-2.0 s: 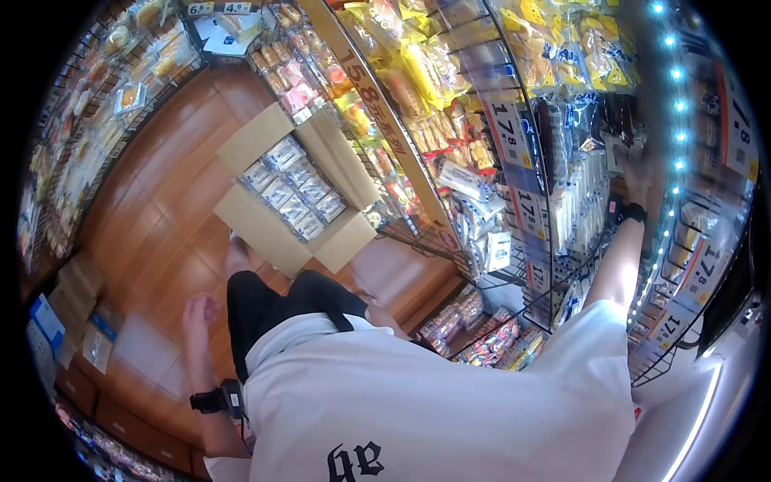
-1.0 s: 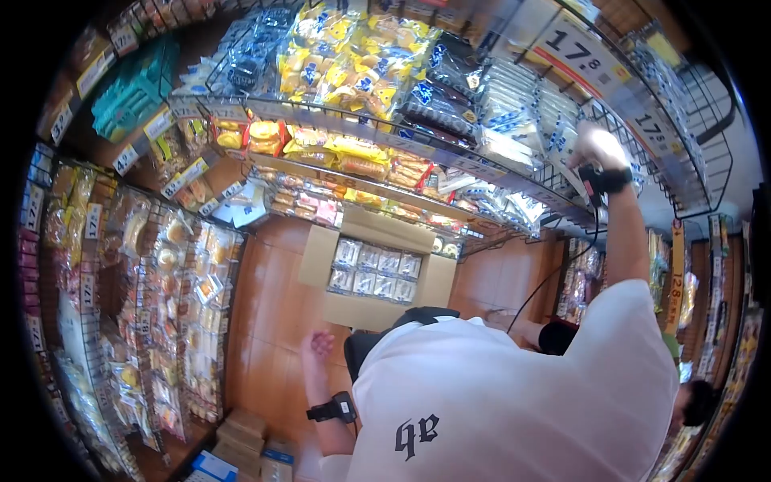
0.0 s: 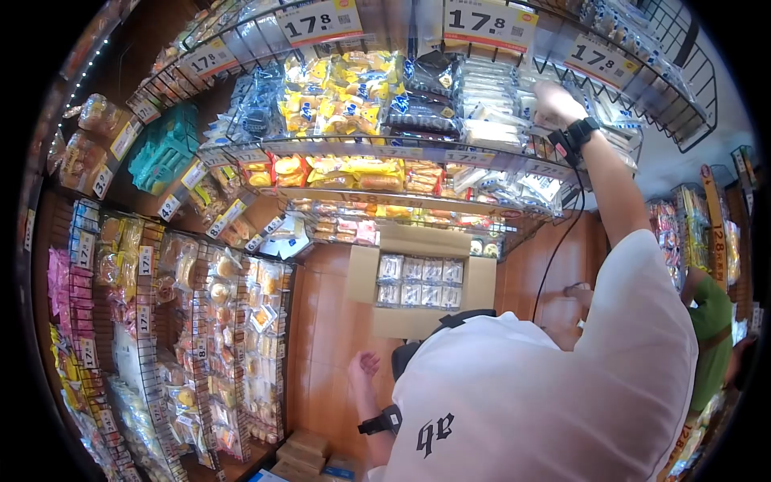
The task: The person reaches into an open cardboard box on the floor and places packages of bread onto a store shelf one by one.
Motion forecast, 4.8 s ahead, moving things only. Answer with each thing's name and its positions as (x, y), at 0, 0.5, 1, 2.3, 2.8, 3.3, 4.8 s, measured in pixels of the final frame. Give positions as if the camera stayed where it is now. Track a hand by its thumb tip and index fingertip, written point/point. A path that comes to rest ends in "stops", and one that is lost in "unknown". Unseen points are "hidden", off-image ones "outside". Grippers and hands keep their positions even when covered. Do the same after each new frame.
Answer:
left hand: (357, 354)/(367, 353) (363, 356)/(373, 356) (363, 355)/(371, 353) (368, 361)/(376, 359) (369, 367)/(378, 366) (365, 373)/(376, 372) (430, 339)/(429, 334)
right hand: (545, 116)/(539, 103) (542, 118)/(545, 102) (540, 124)/(530, 97) (549, 146)/(535, 101) (543, 130)/(541, 89) (550, 116)/(551, 115) (469, 299)/(465, 289)

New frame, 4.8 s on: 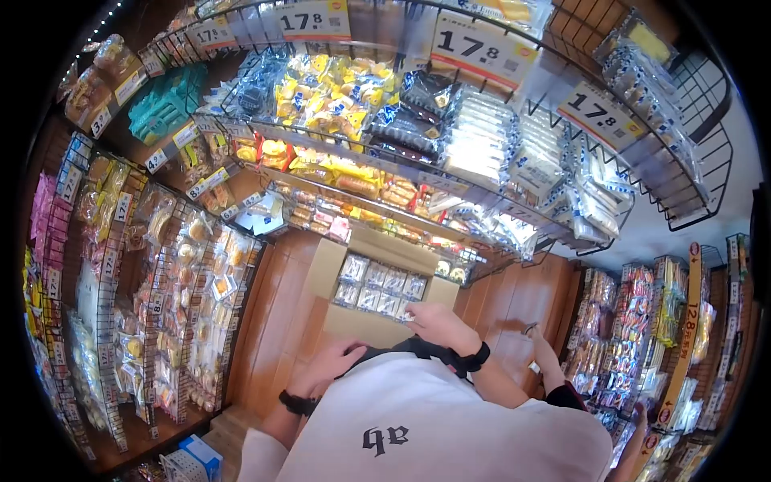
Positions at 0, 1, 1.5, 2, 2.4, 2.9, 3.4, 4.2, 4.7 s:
bunch of white bread packages with blue trim: hidden hidden (358, 270) (351, 269) (357, 273) (334, 319) (366, 370) (369, 365) (540, 189)
left hand: (363, 351)/(365, 346) (288, 382)/(292, 385) (256, 382)/(260, 385) (255, 366)/(259, 369) (264, 330)/(266, 321) (314, 339)/(321, 305) (360, 378)/(371, 350) (350, 377)/(355, 341) (306, 342)/(323, 335)
right hand: (410, 323)/(409, 311) (359, 276)/(367, 275) (353, 268)/(361, 273) (347, 272)/(353, 273) (353, 288)/(358, 277) (357, 375)/(351, 332) (384, 376)/(372, 342) (374, 379)/(365, 357) (541, 197)/(539, 187)

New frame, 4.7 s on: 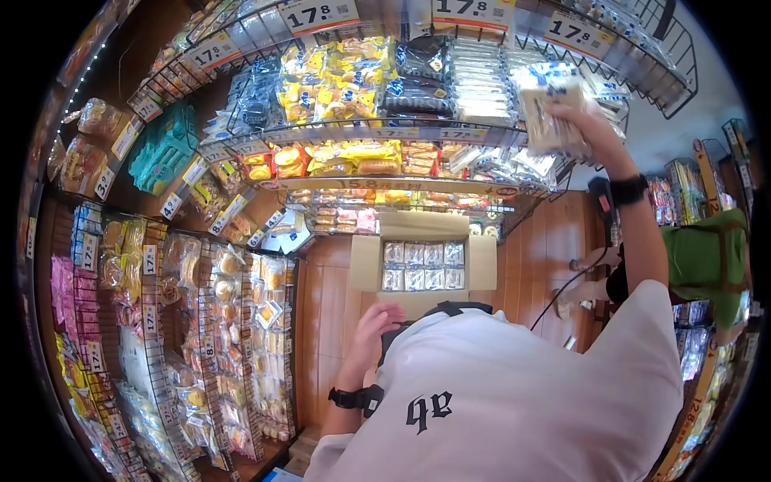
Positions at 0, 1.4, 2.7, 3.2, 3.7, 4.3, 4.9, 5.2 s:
bunch of white bread packages with blue trim: (551, 106) (539, 107) (538, 108) (536, 104) stops
left hand: (383, 314)/(396, 305) (392, 308)/(405, 304) (390, 311)/(402, 308) (388, 312)/(399, 309) (385, 315)/(397, 313) (380, 318)/(391, 316) (376, 316)/(389, 314) (366, 323)/(379, 320)
right hand: (554, 111)/(548, 106) (535, 128)/(530, 95) (530, 118)/(540, 129) (516, 117)/(520, 133) (537, 125)/(538, 106) (525, 125)/(529, 132) (525, 107)/(524, 135) (524, 116)/(530, 130)

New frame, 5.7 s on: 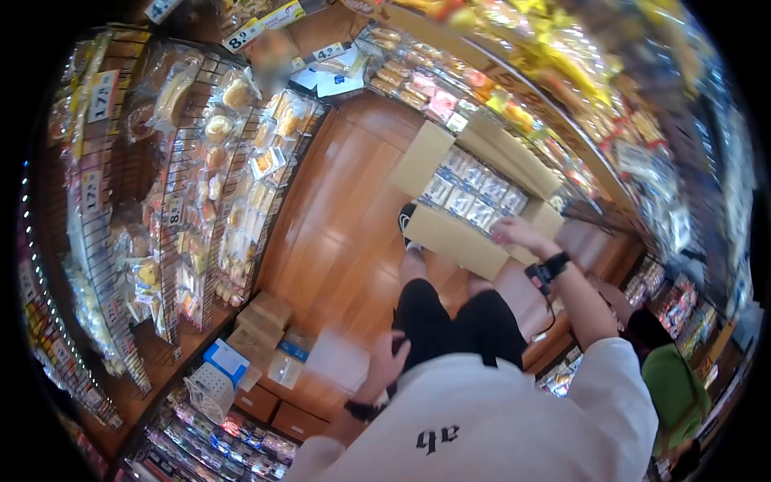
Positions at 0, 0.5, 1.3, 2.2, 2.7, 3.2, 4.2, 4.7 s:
bunch of white bread packages with blue trim: (437, 192) (437, 192) (438, 186) (596, 319) (616, 382) (705, 378) (752, 271) (748, 276)
left hand: (406, 344)/(400, 336) (345, 337)/(347, 336) (310, 300)/(315, 301) (583, 376)/(580, 338) (599, 392)/(605, 369) (573, 389)/(576, 373) (510, 372)/(511, 364) (507, 376)/(507, 367)
right hand: (494, 227)/(493, 233) (444, 197)/(449, 197) (434, 182)/(437, 182) (590, 364)/(583, 328) (617, 416)/(653, 389) (693, 404)/(713, 366) (745, 289)/(757, 266) unknown

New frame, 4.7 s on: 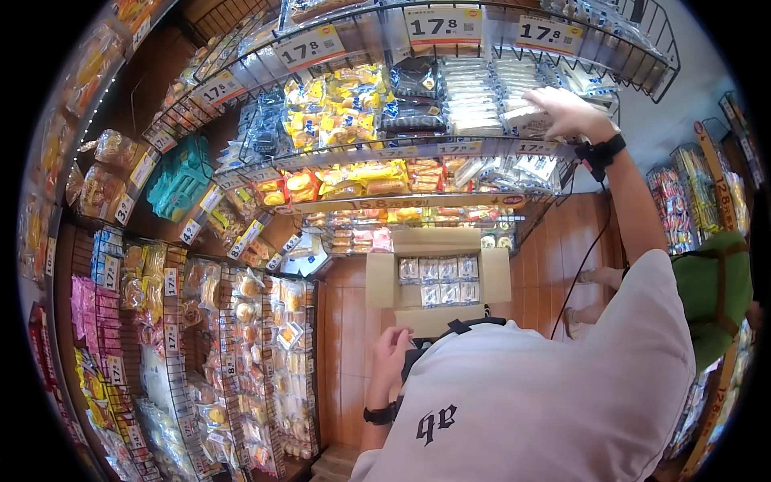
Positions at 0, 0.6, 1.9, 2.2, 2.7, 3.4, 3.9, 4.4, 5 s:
right hand: (548, 132)/(526, 95) (537, 131)/(533, 102) (546, 119)/(557, 114) (514, 122)/(516, 112) (515, 125)/(520, 123) (514, 125)/(519, 120) (525, 129)/(545, 111) (449, 162)/(452, 132) (449, 145)/(445, 131)

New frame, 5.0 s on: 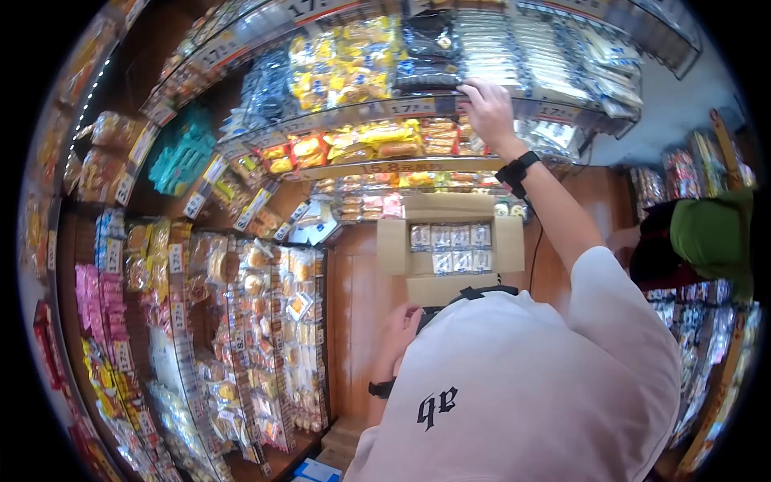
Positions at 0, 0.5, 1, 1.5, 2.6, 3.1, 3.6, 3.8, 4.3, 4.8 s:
left hand: (419, 313)/(416, 309) (427, 307)/(424, 302) (433, 301)/(430, 296) (439, 304)/(435, 299) (438, 310)/(434, 304) (461, 313)/(456, 310) (439, 303)/(437, 301) (433, 297)/(432, 294) (414, 309)/(413, 307) (422, 304)/(420, 302)
right hand: (469, 103)/(465, 88) (534, 108)/(545, 78) (546, 101)/(561, 77) (558, 94)/(556, 87) (530, 85)/(533, 61) (531, 90)/(539, 63) (600, 110)/(608, 65) (616, 107)/(607, 57) (600, 86)/(589, 47) (603, 76)/(591, 42)

